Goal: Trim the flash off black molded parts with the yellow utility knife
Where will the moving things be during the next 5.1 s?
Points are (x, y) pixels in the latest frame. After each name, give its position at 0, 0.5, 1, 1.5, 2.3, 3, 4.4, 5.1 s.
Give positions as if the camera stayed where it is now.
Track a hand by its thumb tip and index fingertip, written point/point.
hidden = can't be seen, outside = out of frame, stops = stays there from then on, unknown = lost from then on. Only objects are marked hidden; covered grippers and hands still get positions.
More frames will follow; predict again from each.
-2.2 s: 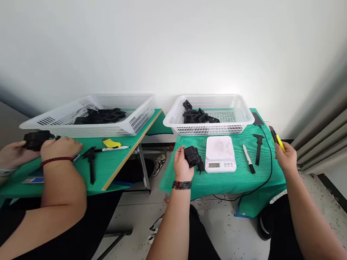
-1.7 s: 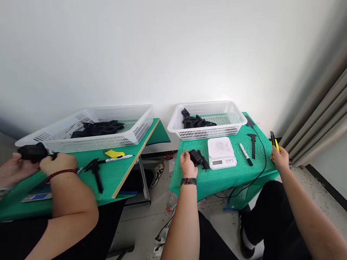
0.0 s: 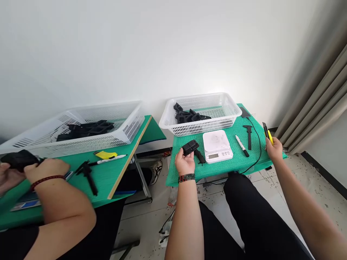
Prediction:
black molded plastic part: (190, 147) (207, 140) (210, 143) stops
yellow utility knife: (269, 135) (237, 154) (226, 157) (233, 150) (221, 162) (229, 153) (223, 159) (224, 160)
left hand: (181, 146)/(182, 150) (198, 144)/(196, 140) (198, 143)/(203, 142) (199, 143)/(203, 142) (197, 144)/(200, 143) (198, 143)/(199, 144) (200, 143)/(198, 141) (203, 143)/(200, 142)
right hand: (265, 138)/(268, 144) (238, 155)/(236, 160) (225, 161)/(223, 163) (230, 156)/(229, 160) (222, 165)/(220, 166) (228, 157)/(227, 163) (223, 159)/(226, 169) (224, 158)/(227, 168)

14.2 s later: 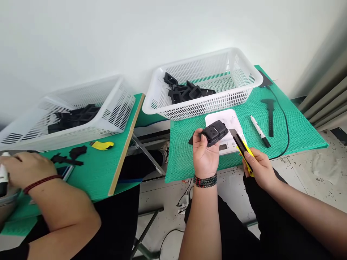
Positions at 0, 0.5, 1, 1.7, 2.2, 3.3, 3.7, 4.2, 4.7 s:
black molded plastic part: (215, 133) (215, 136) (214, 137) (213, 142) (213, 143) (183, 141) (188, 140) (187, 136) (191, 135)
yellow utility knife: (243, 150) (242, 151) (242, 150) (239, 153) (238, 153) (258, 150) (276, 152) (296, 154) (290, 146)
left hand: (206, 134)/(202, 131) (202, 133)/(204, 128) (202, 132)/(203, 128) (193, 130)/(202, 133) (194, 129)/(203, 135) (168, 135)/(173, 139) (180, 132)/(175, 133) (181, 130)/(179, 131) (184, 127)/(185, 136)
right hand: (244, 151)/(246, 162) (242, 155)/(245, 167) (243, 154)/(245, 166) (239, 159)/(242, 168) (238, 159)/(240, 168) (262, 158)/(258, 163) (281, 159)/(274, 158) (304, 163)/(294, 159) (295, 154)/(285, 153)

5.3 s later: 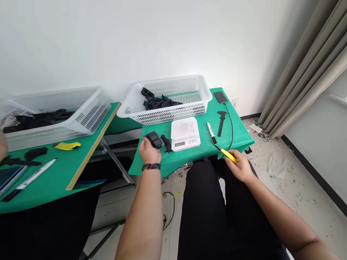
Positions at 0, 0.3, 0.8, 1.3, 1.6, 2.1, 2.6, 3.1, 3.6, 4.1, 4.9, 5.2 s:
black molded plastic part: (154, 139) (157, 141) (174, 121) (174, 121) (175, 121) (176, 122) (176, 122) (176, 122) (175, 124) (174, 130) stops
yellow utility knife: (225, 152) (228, 152) (197, 117) (193, 122) (194, 123) (194, 120) (194, 119) (194, 122) (194, 121) (193, 127) stops
left hand: (144, 134)/(151, 139) (146, 133)/(152, 139) (170, 115)/(171, 120) (170, 115)/(170, 121) (174, 114)/(171, 123) (173, 114)/(173, 122) (173, 115)/(174, 122) (173, 115)/(174, 122) (175, 116)/(176, 123) (177, 123)/(181, 123) stops
right hand: (226, 158)/(225, 154) (228, 157)/(226, 153) (198, 120)/(196, 121) (194, 123)/(193, 125) (193, 125)/(193, 126) (194, 122)/(193, 123) (194, 122)/(194, 123) (194, 123)/(193, 124) (194, 124)/(193, 125) (193, 129)/(192, 128) stops

